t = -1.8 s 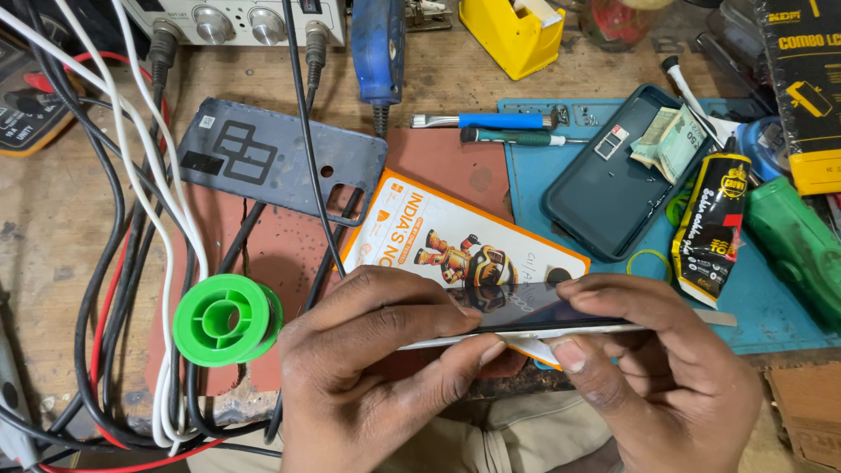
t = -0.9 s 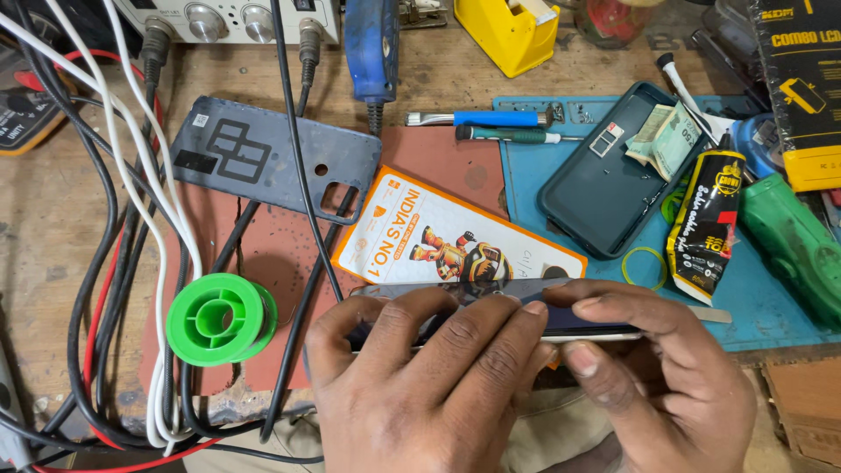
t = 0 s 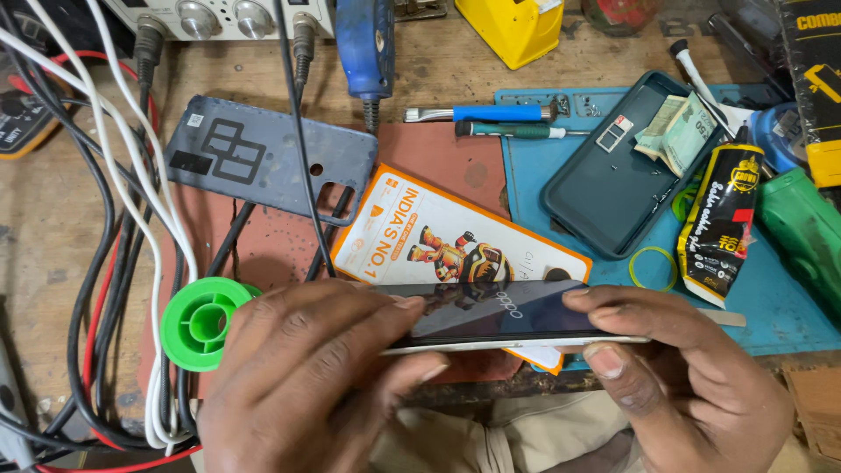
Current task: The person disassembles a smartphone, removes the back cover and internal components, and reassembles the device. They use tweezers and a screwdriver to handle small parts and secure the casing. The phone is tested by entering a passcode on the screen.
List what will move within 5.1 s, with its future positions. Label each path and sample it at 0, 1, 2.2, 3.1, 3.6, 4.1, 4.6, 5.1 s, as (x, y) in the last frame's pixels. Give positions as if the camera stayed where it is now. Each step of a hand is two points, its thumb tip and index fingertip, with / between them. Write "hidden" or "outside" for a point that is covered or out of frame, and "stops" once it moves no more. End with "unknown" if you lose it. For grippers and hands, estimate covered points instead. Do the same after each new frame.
smartphone with back cover removed: (493, 317) (494, 337) (569, 427) (622, 397) (615, 405) (597, 444) (549, 389) (680, 391)
left hand: (440, 356)/(407, 301) (364, 425)/(346, 371) outside/(498, 432) outside/(512, 398) outside/(556, 455) outside/(494, 465) outside (519, 435)/(480, 339)
right hand: (605, 358)/(609, 321) (414, 392)/(413, 342) outside/(694, 405) (748, 454)/(737, 354) outside/(699, 401) outside/(679, 393) outside outside

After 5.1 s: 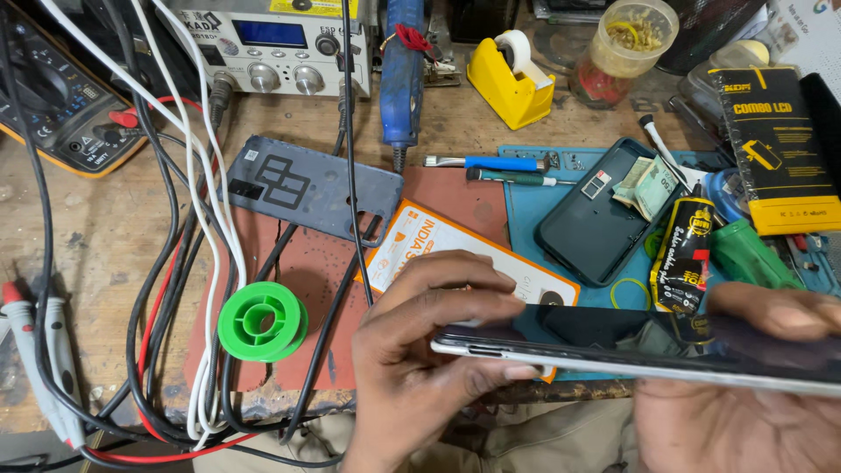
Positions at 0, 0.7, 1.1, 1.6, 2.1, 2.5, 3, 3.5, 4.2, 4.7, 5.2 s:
smartphone with back cover removed: (644, 346) (532, 301) (502, 297) (500, 301) (518, 295) (526, 289) (532, 293) (537, 292) (518, 294) (554, 209) (501, 290)
left hand: (534, 372)/(506, 305) (482, 336)/(477, 300) (441, 335)/(443, 302) (472, 335)/(469, 300) (507, 322)/(485, 293) (511, 322)/(488, 295) (524, 321)/(492, 297) (519, 321)/(492, 293) (562, 329)/(548, 297) (563, 303)/(404, 216) (531, 340)/(456, 230)
right hand: (824, 364)/(789, 334) (518, 328)/(522, 284) (504, 319)/(503, 284) (497, 330)/(498, 291) (547, 316)/(543, 284) (580, 307)/(573, 272) (573, 318)/(578, 282) (610, 305)/(601, 273) (595, 328)/(601, 298) (669, 289)/(637, 275) (618, 356)/(571, 334)

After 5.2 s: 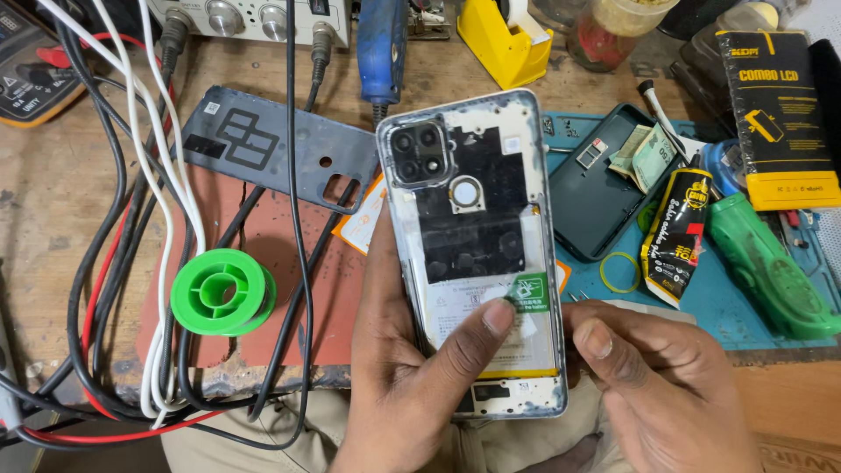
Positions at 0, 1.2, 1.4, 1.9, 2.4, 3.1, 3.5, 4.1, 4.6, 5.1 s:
smartphone with back cover removed: (476, 256) (489, 272) (454, 260) (476, 266) (480, 266) (668, 269) (677, 274) (541, 361) (518, 420) (512, 422)
left hand: (507, 311)/(429, 189) (494, 325)/(440, 197) (472, 306)/(411, 188) (315, 281)/(419, 201) (367, 275)/(433, 212) (523, 319)/(591, 297) (530, 322)/(592, 299) (441, 315)/(497, 283) (407, 412)/(441, 325) (397, 415)/(424, 379)
right hand: (599, 330)/(551, 307) (575, 313)/(557, 281) (537, 346)/(527, 294) (567, 361)/(552, 304) (517, 379)/(524, 284) (596, 355)/(651, 261) (595, 353)/(670, 257) (519, 439)/(534, 307) (615, 446)/(516, 427) (611, 433)/(514, 446)

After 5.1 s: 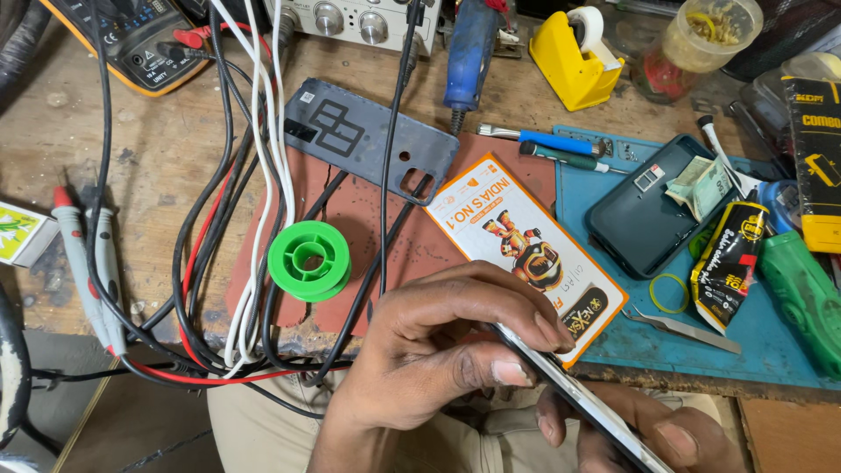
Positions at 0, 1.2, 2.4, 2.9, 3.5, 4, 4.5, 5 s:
smartphone with back cover removed: (585, 401) (579, 343) (651, 284) (647, 273) (597, 277) (596, 275) (608, 287) (583, 277)
left hand: (506, 367)/(530, 341) (527, 355)/(521, 327) (613, 392)/(586, 276) (607, 337)/(587, 264) (540, 274)/(544, 235) (564, 291)/(532, 217) (611, 327)/(541, 209) (586, 305)/(516, 203)
right hand: (672, 428)/(562, 438) (602, 384)/(615, 342) (709, 313)/(684, 281) (683, 299)/(654, 294) (643, 321)/(666, 270) (634, 358)/(671, 309) (663, 366)/(690, 342) (631, 379)/(684, 324)

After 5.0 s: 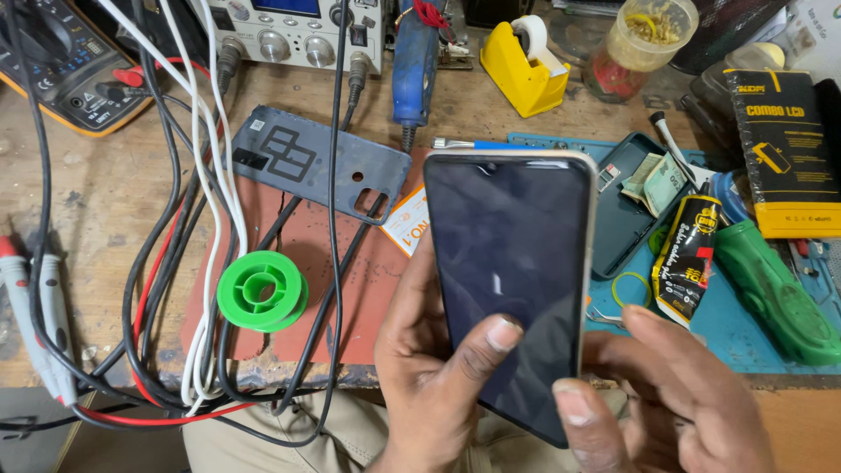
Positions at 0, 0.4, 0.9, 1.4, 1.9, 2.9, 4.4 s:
smartphone with back cover removed: (513, 289) (434, 314) (431, 299) (430, 303) (482, 332) (490, 356) (385, 336)
left hand: (511, 319)/(448, 218) (374, 328)/(516, 266) (380, 323)/(507, 223) (389, 341)/(501, 233) (434, 330)/(523, 271) (449, 399)/(498, 234) (283, 324)/(415, 292)
right hand: (569, 387)/(618, 326) (505, 440)/(506, 397) (542, 425)/(574, 359) (507, 426)/(566, 333) (561, 380)/(644, 273) (515, 425)/(646, 224) (561, 422)/(636, 355)

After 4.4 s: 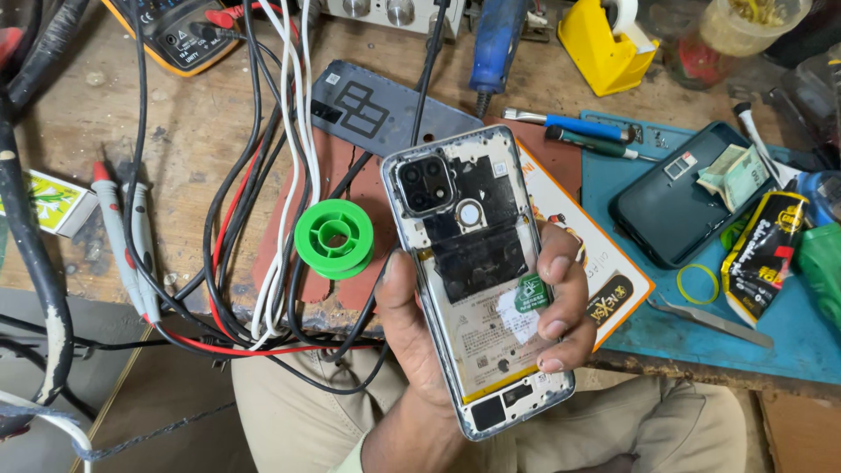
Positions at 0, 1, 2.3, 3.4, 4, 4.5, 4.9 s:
smartphone with back cover removed: (480, 279) (492, 278) (522, 252) (578, 317) (593, 314) stops
thin white strip: hidden hidden hidden (783, 122) (733, 234) (695, 321) (666, 387)
left hand: (379, 256)/(513, 239) (389, 259)/(541, 246) (427, 230)/(570, 197) (499, 292)/(627, 263) (524, 293)/(638, 274) (563, 257)/(653, 252) (555, 251)/(646, 240)
right hand: (642, 387)/(751, 320) (593, 382)/(649, 324) (674, 370)/(746, 318) (640, 337)/(652, 260) (669, 304)/(678, 271) (718, 335)/(772, 265) (651, 417)/(773, 357)

